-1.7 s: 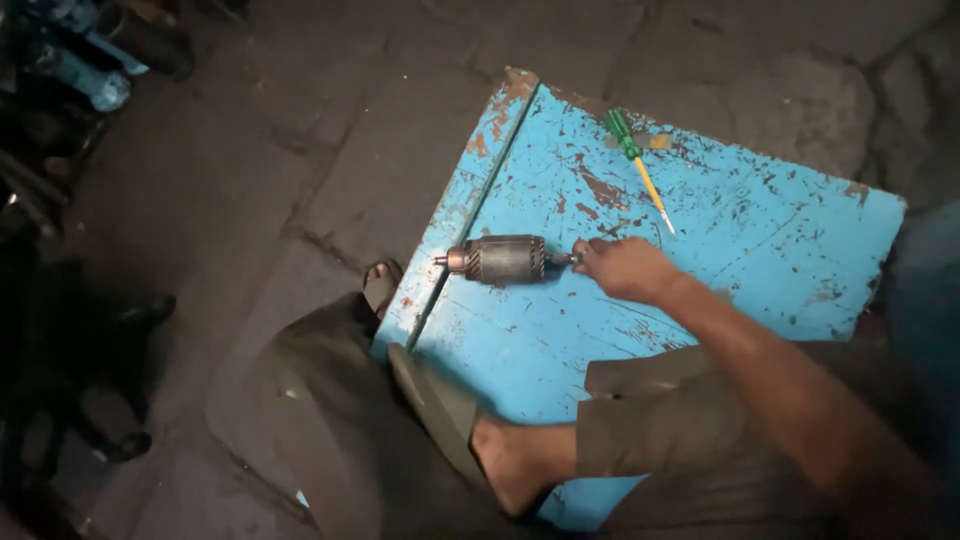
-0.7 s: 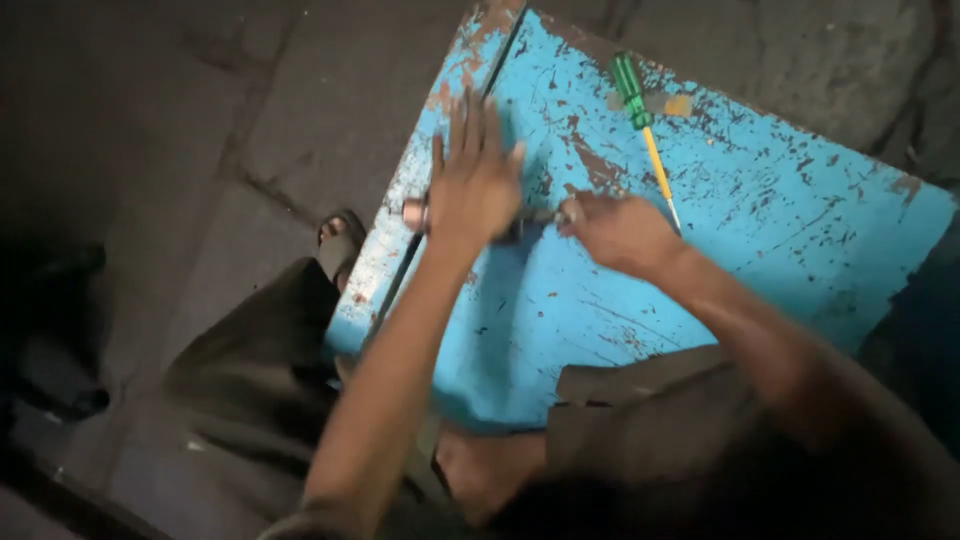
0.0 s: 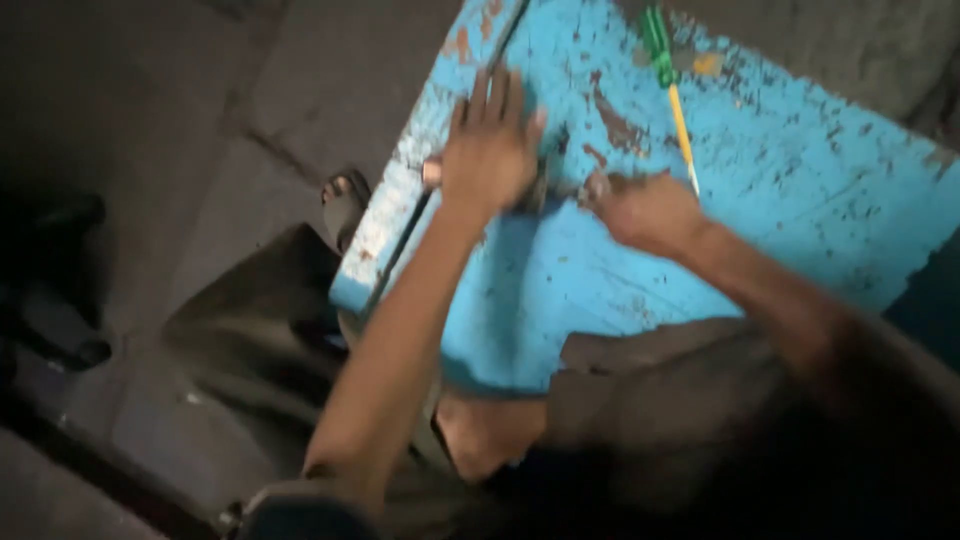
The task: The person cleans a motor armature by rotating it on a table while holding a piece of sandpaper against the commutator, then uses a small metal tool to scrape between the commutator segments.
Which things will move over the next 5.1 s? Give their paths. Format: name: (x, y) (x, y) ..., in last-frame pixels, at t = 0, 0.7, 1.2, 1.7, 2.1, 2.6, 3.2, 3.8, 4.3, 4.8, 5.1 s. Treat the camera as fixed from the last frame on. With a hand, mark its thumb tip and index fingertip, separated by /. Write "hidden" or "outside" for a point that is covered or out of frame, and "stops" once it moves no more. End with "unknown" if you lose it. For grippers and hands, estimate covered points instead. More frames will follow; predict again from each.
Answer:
metal motor armature with copper commutator: (506, 183) (507, 197) (523, 241) (528, 306) (511, 236) (521, 238) (516, 245) (527, 298) (523, 301) (517, 248) (520, 306)
grey piece of sandpaper: (594, 192) (600, 195) (615, 226) (626, 297) (605, 227) (634, 237) (640, 246) (653, 301) (649, 301) (645, 260) (639, 305)
left hand: (534, 134)/(508, 95) (510, 145)/(483, 104) (518, 211)/(484, 163) (534, 327)/(505, 268) (496, 179)/(455, 128) (501, 174)/(459, 120) (490, 172)/(448, 121) (507, 287)/(479, 223) (499, 286)/(467, 230) (553, 210)/(540, 136) (560, 338)/(551, 271)
right hand: (590, 213)/(604, 192) (596, 209)/(607, 184) (617, 247)/(623, 229) (623, 311)/(622, 295) (610, 246)/(618, 227) (631, 263)/(644, 241) (637, 264)/(650, 245) (648, 320)/(659, 301) (642, 317)/(655, 295) (638, 274)/(655, 253) (632, 309)/(649, 294)

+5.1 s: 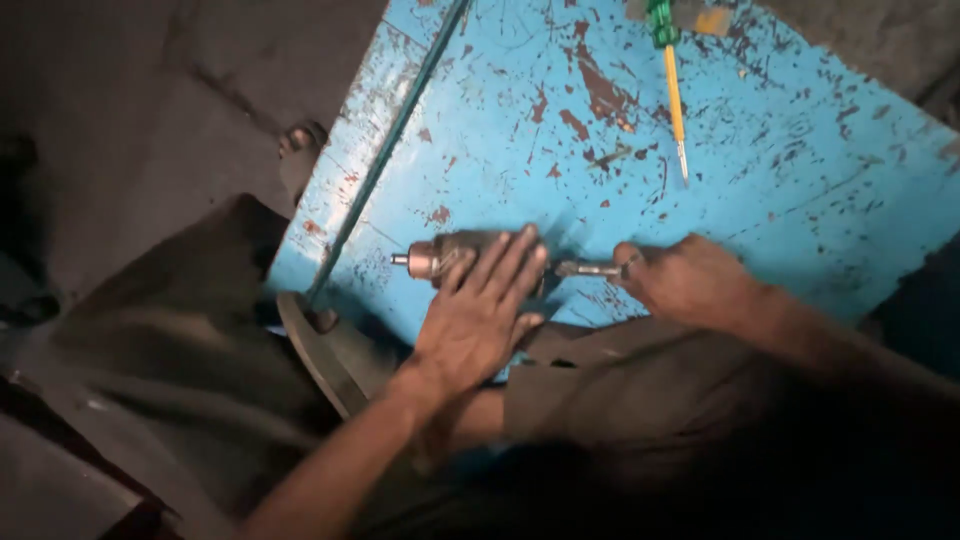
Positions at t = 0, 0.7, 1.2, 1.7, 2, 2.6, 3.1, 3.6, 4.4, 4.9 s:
metal motor armature with copper commutator: (498, 264) (516, 269) (518, 209) (508, 142) (538, 260) (527, 230) (463, 203) (467, 238) (469, 263) (472, 242)
grey piece of sandpaper: (627, 268) (650, 267) (659, 222) (640, 190) (665, 270) (656, 235) (636, 223) (627, 240) (627, 259) (618, 252)
left hand: (540, 302)/(537, 228) (554, 311)/(528, 239) (561, 168)/(525, 85) (570, 44)/outside (574, 202)/(538, 125) (607, 227)/(597, 128) (498, 249)/(511, 177) (507, 286)/(511, 214) (545, 315)/(540, 211) (531, 211)/(491, 127)
right hand: (619, 272)/(639, 258) (646, 273)/(660, 260) (644, 229)/(666, 225) (616, 211)/(647, 197) (657, 285)/(664, 255) (648, 252)/(665, 230) (623, 244)/(640, 224) (617, 259)/(635, 237) (613, 278)/(632, 259) (609, 266)/(630, 248)

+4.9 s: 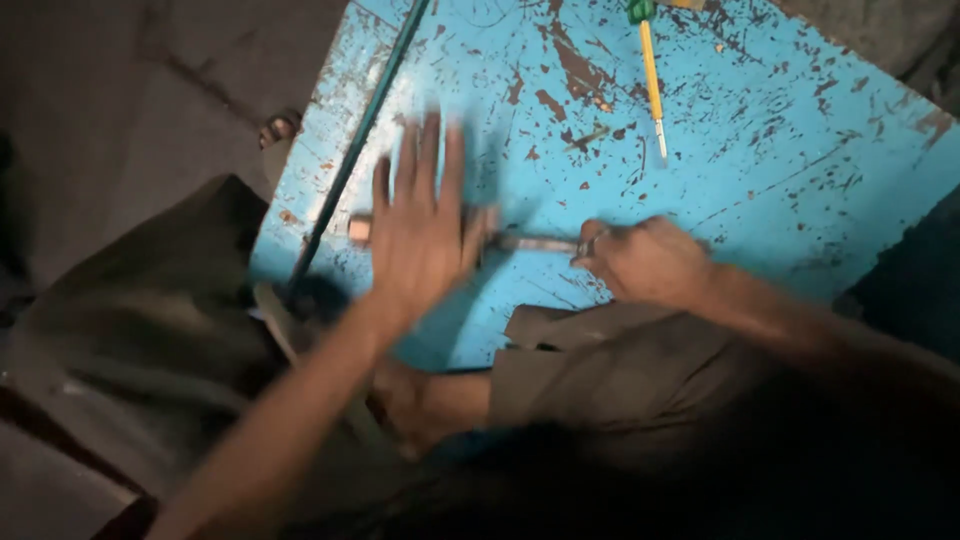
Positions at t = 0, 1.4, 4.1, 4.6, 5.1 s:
metal motor armature with copper commutator: (442, 235) (455, 176) (437, 242) (440, 257) (444, 267)
grey piece of sandpaper: (590, 246) (608, 221) (611, 226) (621, 236) (637, 235)
left hand: (498, 204)/(456, 121) (520, 72)/(478, 21) (428, 172)/(382, 125) (428, 177)/(384, 134) (447, 232)/(399, 183)
right hand: (581, 260)/(601, 241) (592, 238)/(623, 228) (598, 242)/(622, 229) (609, 245)/(636, 230) (620, 259)/(626, 217)

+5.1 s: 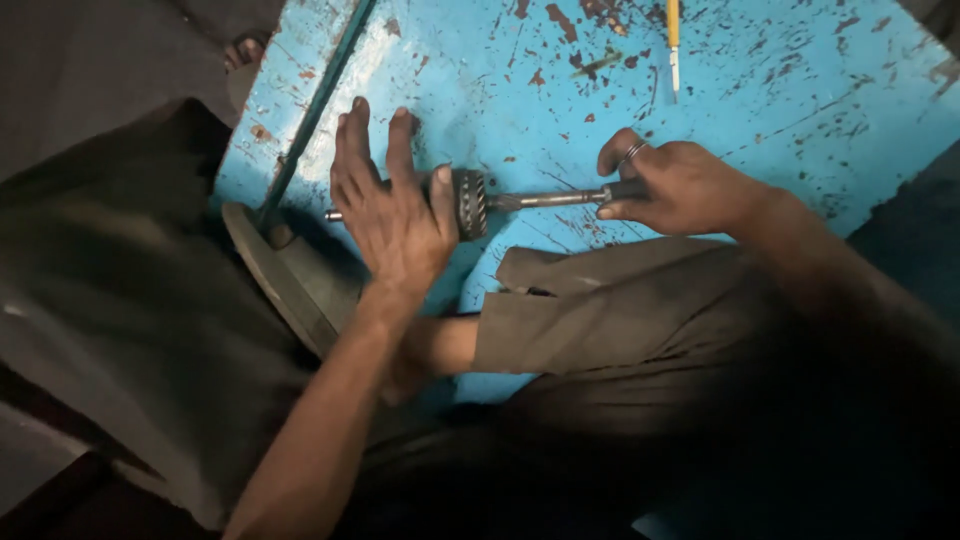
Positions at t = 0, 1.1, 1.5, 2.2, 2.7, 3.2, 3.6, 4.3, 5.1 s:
metal motor armature with copper commutator: (437, 207) (440, 214) (433, 232) stops
grey piece of sandpaper: (627, 191) (632, 189) (582, 242) (525, 275) (526, 268) (513, 234) (486, 232) (480, 272) (473, 314)
left hand: (445, 166)/(401, 108) (453, 167)/(412, 114) (583, 277)/(561, 232) (467, 261)/(451, 226) (489, 250)/(476, 229) (445, 213)/(431, 196) (432, 211)/(427, 196) (224, 181)/(274, 148) (469, 350)/(491, 296)
right hand: (609, 214)/(617, 173) (633, 165)/(609, 170) (612, 221)/(597, 205) (595, 276)/(602, 254) (574, 263)/(582, 234) (529, 235)/(538, 195) (530, 250)/(524, 220) (598, 293)/(582, 286) (497, 298)/(477, 277)

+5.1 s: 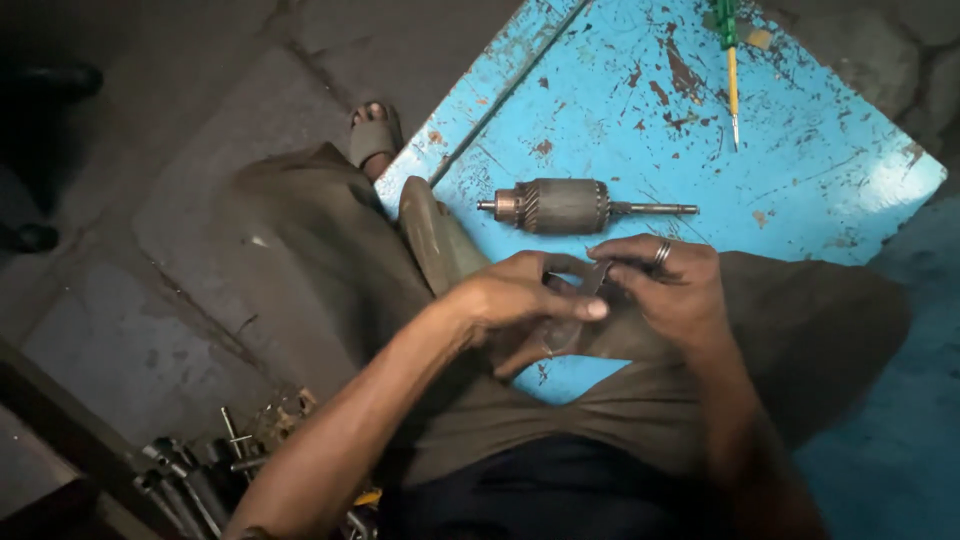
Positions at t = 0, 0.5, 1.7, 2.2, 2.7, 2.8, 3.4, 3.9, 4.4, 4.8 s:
grey piece of sandpaper: (591, 285) (590, 283) (639, 281) (652, 267) (649, 270) (652, 272) (649, 226) (641, 231) (637, 248) (638, 238)
left hand: (599, 302)/(596, 281) (607, 315)/(605, 300) (646, 285)/(629, 281) (651, 301)/(650, 290) (656, 296)/(645, 294) (658, 296)/(641, 291) (586, 173)/(572, 186) (576, 161)/(562, 179) stops
right hand: (611, 272)/(599, 251) (635, 279)/(618, 250) (660, 261)/(656, 255) (667, 252)/(665, 242) (653, 263)/(650, 247) (656, 263)/(655, 248) (646, 225)/(642, 216) (639, 217)/(637, 206) (637, 233)/(633, 239) (626, 244)/(630, 223)

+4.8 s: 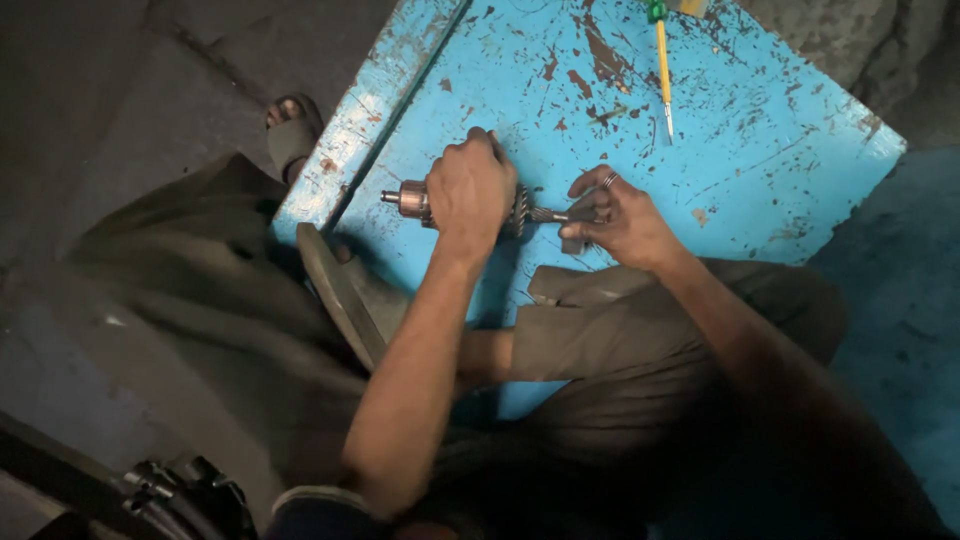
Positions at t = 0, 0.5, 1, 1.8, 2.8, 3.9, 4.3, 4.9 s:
metal motor armature with copper commutator: (480, 207) (481, 210) (486, 204) (475, 197) (479, 201) (499, 176) (486, 187) (492, 187)
grey piece of sandpaper: (579, 225) (574, 237) (579, 238) (570, 247) (570, 247) (584, 222) (576, 224) hidden
left hand: (497, 136)/(486, 155) (495, 141)/(485, 153) (508, 147)/(498, 155) (507, 167)/(491, 142) (503, 202)/(503, 139) (521, 109)/(501, 38) (495, 136)/(466, 68) (476, 192)/(452, 129)
right hand: (565, 233)/(571, 207) (563, 227)/(566, 221) (564, 226)/(572, 215) (555, 230)/(570, 228) (550, 235)/(573, 222) (571, 219)/(595, 204) (561, 220)/(587, 208) (572, 196)/(580, 182)

